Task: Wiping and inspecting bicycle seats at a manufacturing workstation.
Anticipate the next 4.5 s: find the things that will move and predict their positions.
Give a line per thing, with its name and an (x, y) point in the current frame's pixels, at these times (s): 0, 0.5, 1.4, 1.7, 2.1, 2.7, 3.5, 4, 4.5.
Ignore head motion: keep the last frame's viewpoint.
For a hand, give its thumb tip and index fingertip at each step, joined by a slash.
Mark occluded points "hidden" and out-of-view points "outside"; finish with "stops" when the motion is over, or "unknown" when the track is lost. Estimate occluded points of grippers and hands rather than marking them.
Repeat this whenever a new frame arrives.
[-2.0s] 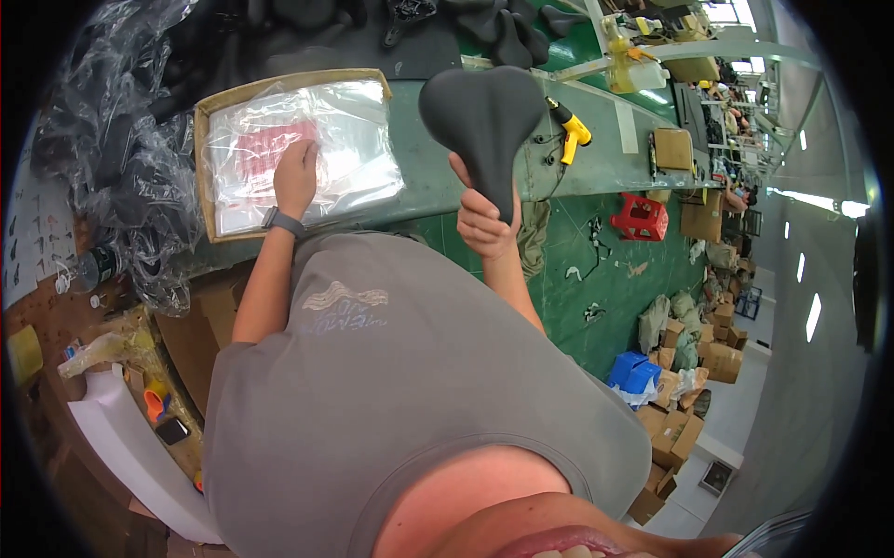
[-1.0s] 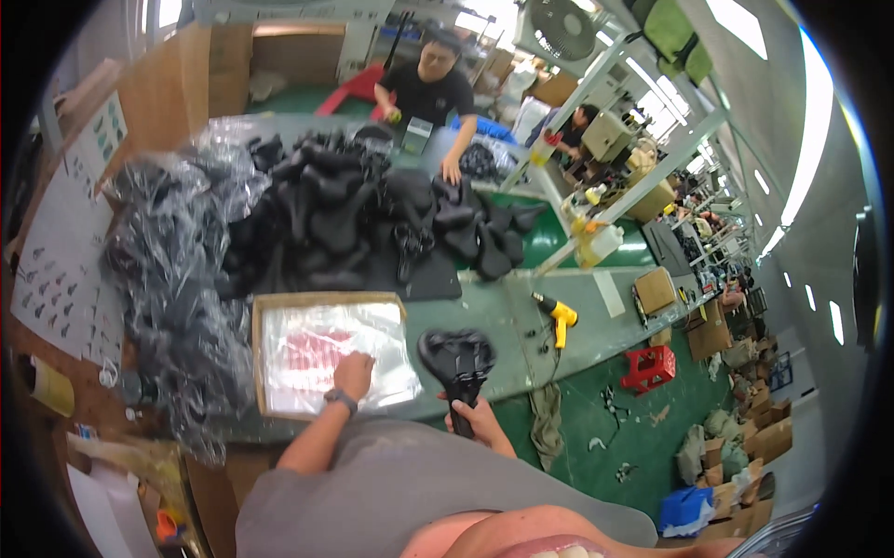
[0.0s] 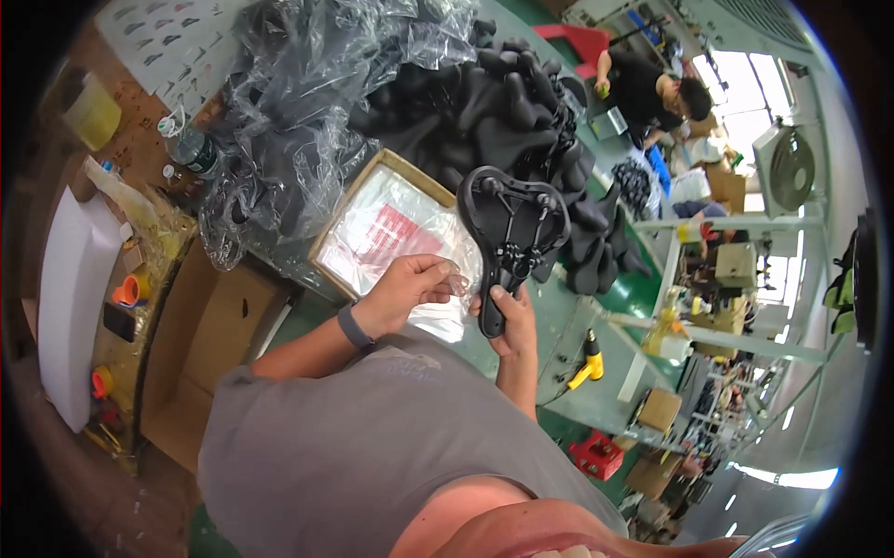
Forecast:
black bicycle seat: (511, 237) (558, 263) (472, 33) (387, 5) outside hidden hidden hidden hidden
black bicycle seat: (541, 214) (541, 214) (541, 214) (539, 228) (510, 287) (516, 230) (511, 352) (506, 357) (442, 293)
clear plastic bag: (419, 265) (456, 240) (473, 29) (390, 4) outside hidden hidden hidden hidden
clear plastic bag: hidden hidden (407, 258) (407, 258) (407, 258) (407, 258) (407, 258) (411, 262) (423, 273)
left hand: (444, 265)/(456, 272) (429, 187)/(436, 196) (452, 30)/(457, 34) outside outside (541, 304)/(563, 289) (465, 292)/(459, 286) (457, 287)/(453, 283) (452, 291)/(458, 285)
right hand: (492, 288)/(491, 275) (535, 313)/(539, 278) (541, 222)/(553, 224) (510, 234)/(528, 246) (509, 310)/(504, 324) (554, 275)/(570, 310) (483, 383)/(495, 380) (479, 373)/(482, 375) (444, 322)/(469, 291)

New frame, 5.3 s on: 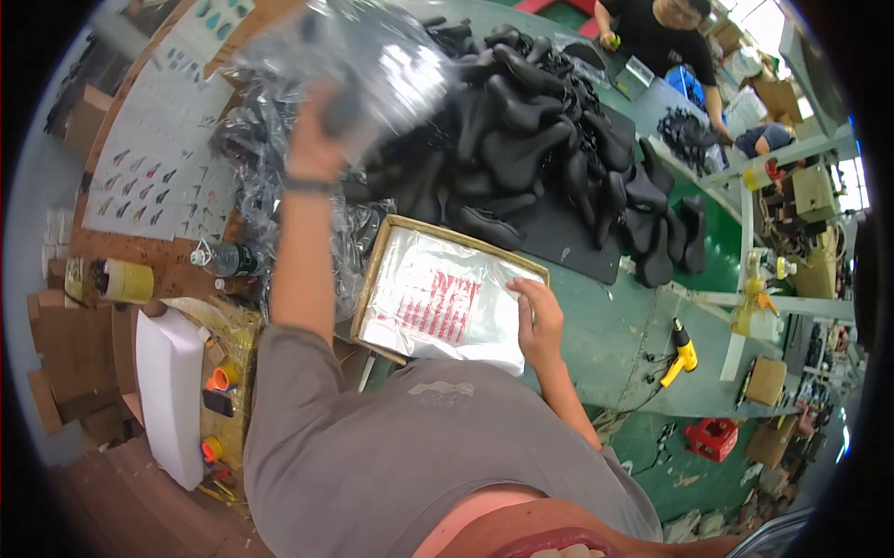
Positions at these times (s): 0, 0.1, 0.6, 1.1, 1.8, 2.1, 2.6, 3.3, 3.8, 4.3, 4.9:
black bicycle seat: (352, 77) (297, 43) hidden hidden hidden hidden hidden hidden hidden hidden hidden
black bicycle seat: (609, 206) (609, 206) (600, 200) (622, 226) (592, 344) (564, 358) (583, 401) (492, 306) (516, 275) (291, 27) hidden
black bicycle seat: hidden hidden hidden hidden hidden hidden hidden hidden hidden (583, 170) (566, 182)
clear plastic bag: (356, 70) (315, 43) hidden hidden hidden hidden hidden hidden hidden hidden hidden
clear plastic bag: (444, 304) (444, 304) (444, 304) (444, 304) (444, 304) (444, 304) (448, 296) (426, 295) (528, 264) (290, 29) hidden
left hand: (322, 90)/(340, 83) (269, 73)/(278, 70) (394, 187)/(396, 177) (564, 312)/(579, 300) (539, 275)/(539, 242) (522, 275)/(531, 274) (506, 313)/(497, 312) (463, 284)/(465, 281) (437, 345)/(449, 344) (274, 60)/(281, 51) (487, 296)/(497, 288)
right hand: (520, 299)/(517, 282) (538, 286)/(538, 277) (581, 229)/(608, 230) (610, 259)/(581, 262) (615, 382)/(547, 396) (590, 396)/(521, 412) (571, 420)/(562, 423) (501, 339)/(516, 312) (527, 323)/(523, 311) (516, 264)/(516, 247) (565, 217)/(591, 205)

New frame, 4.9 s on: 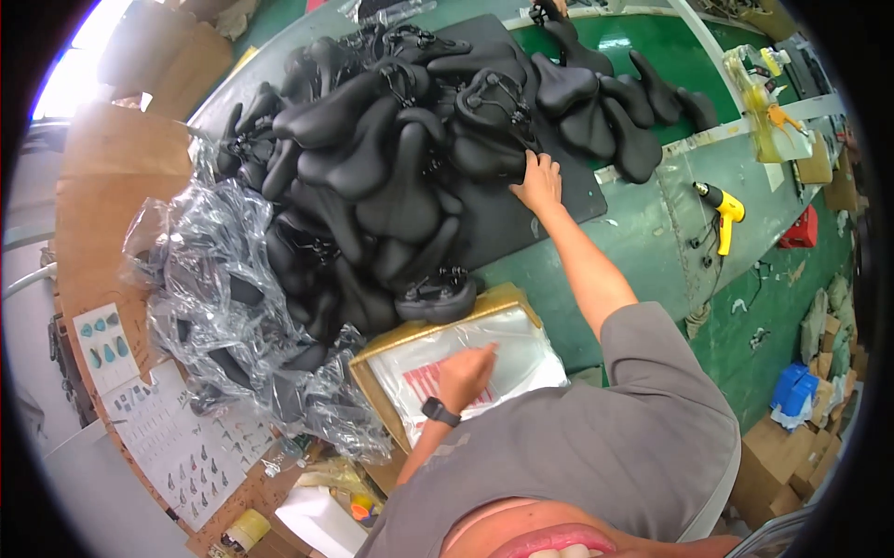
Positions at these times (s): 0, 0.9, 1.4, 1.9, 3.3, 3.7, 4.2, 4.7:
black bicycle seat: (489, 153) (589, 358) (551, 398) (593, 448) (599, 401) (524, 385) (471, 392) (194, 319)
clear plastic bag: (461, 374) (461, 374) (461, 374) (461, 374) (468, 375) (453, 439) (478, 438) (190, 301)
left hand: (488, 358)/(491, 346) (479, 387)/(478, 378) (604, 522)/(621, 516) (534, 472)/(522, 440) (524, 350)/(523, 347) (502, 425)/(503, 417) (482, 475)/(479, 454) (200, 336)/(201, 342)
right hand: (518, 186)/(534, 151) (632, 370)/(586, 381) (625, 439)/(549, 438) (633, 453)/(574, 489) (593, 408)/(599, 399) (552, 385)/(542, 357) (524, 434)/(509, 422) (574, 372)/(572, 351)

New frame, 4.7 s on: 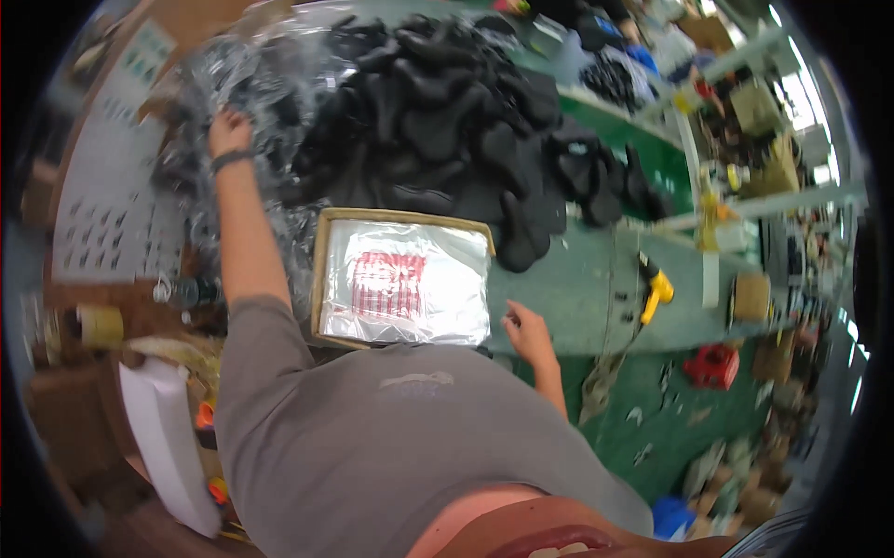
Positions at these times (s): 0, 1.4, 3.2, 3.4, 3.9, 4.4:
black bicycle seat: (520, 237) (545, 327) (469, 290) (452, 280) (468, 192) (181, 122)
clear plastic bag: (402, 283) (419, 279) (404, 280) (414, 291) (468, 192) (187, 122)
left hand: (237, 104)/(234, 108) (489, 292)/(487, 280) (430, 267)/(435, 265) (463, 339)/(471, 335) (418, 282)/(428, 256) (187, 132)/(190, 132)
right hand: (507, 321)/(511, 303) (539, 335)/(527, 345) (485, 325)/(499, 294) (487, 317)/(496, 277) (475, 251)/(469, 242) (477, 305)/(473, 289)

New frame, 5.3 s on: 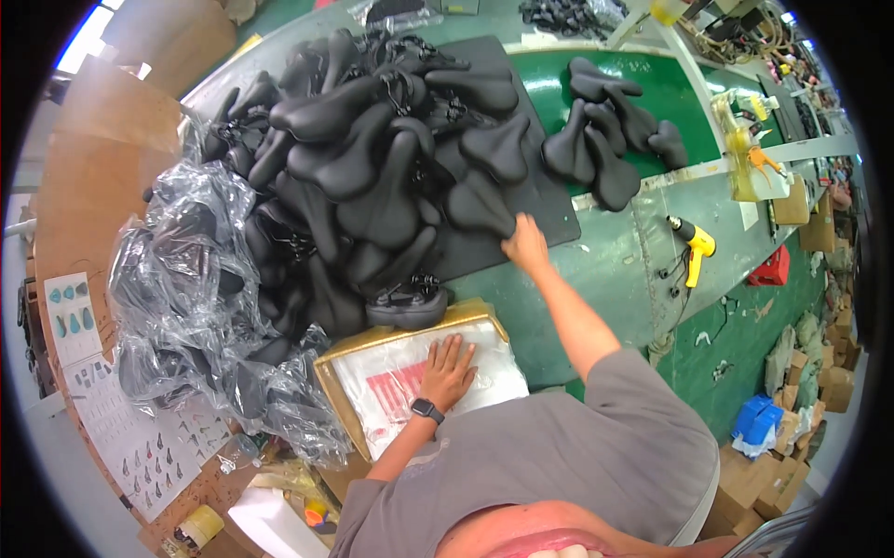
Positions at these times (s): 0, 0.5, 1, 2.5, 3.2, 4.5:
black bicycle seat: (481, 206) (566, 352) (521, 474) (559, 458) (539, 477) (462, 418)
clear plastic bag: (426, 384) (426, 384) (426, 384) (426, 384) (421, 385) (394, 407)
left hand: (473, 369)/(472, 344) (471, 371)/(466, 352) (572, 515)/(584, 497) (500, 387)/(504, 380) (461, 426)/(460, 419) (359, 442)/(371, 428)
right hand: (507, 240)/(519, 220) (568, 370)/(570, 346) (585, 434)/(550, 406) (564, 429)/(566, 424) (542, 446)/(544, 424) (489, 428)/(482, 403)

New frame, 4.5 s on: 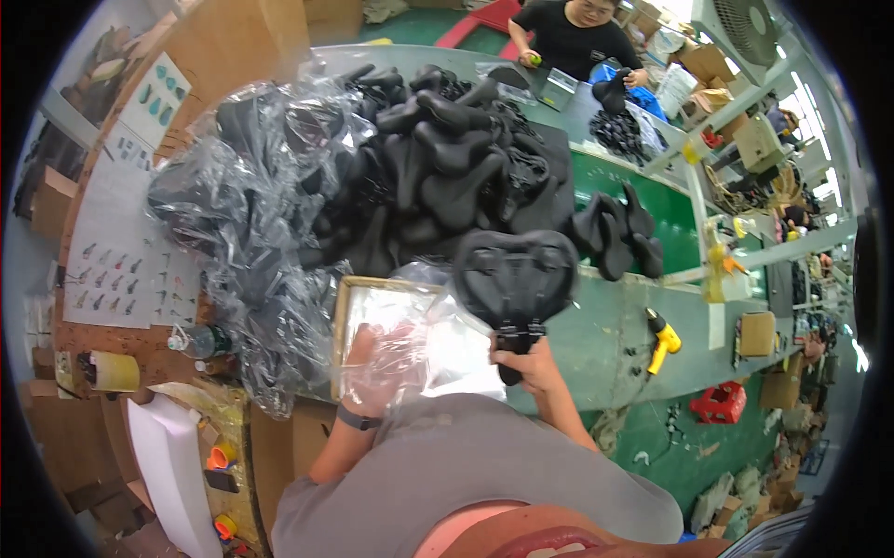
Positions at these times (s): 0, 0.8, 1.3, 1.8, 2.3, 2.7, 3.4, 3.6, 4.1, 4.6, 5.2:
black bicycle seat: (514, 286) (522, 317) (514, 274) (182, 141) hidden hidden hidden hidden hidden hidden hidden
black bicycle seat: (541, 206) (541, 206) (541, 206) (541, 206) (538, 204) (522, 388) (505, 382) (549, 399) (559, 419) (477, 353) (487, 305)
clear plastic bag: (398, 342) (430, 343) (506, 274) (171, 148) hidden hidden hidden hidden hidden hidden hidden
clear plastic bag: hidden hidden (415, 347) (415, 347) (415, 347) (415, 347) (415, 347) (415, 347) (423, 345) (417, 369) (487, 324)
left hand: (376, 334)/(390, 328) (372, 323)/(374, 329) (458, 335)/(461, 330) (163, 188)/(169, 177) (415, 278)/(413, 258) (455, 348)/(461, 333) (527, 357)/(531, 327) (486, 310)/(474, 305) (473, 336)/(476, 337) (448, 345)/(450, 343) (435, 379)/(432, 357)
right hand: (495, 359)/(494, 338) (515, 381)/(501, 342) (496, 319)/(504, 297) (527, 221)/(542, 208) (527, 207)/(544, 210) (529, 422)/(550, 403) (535, 396)/(494, 428) (579, 439)/(524, 454) (554, 439)/(542, 445) (490, 388)/(505, 354) (490, 360)/(486, 347)

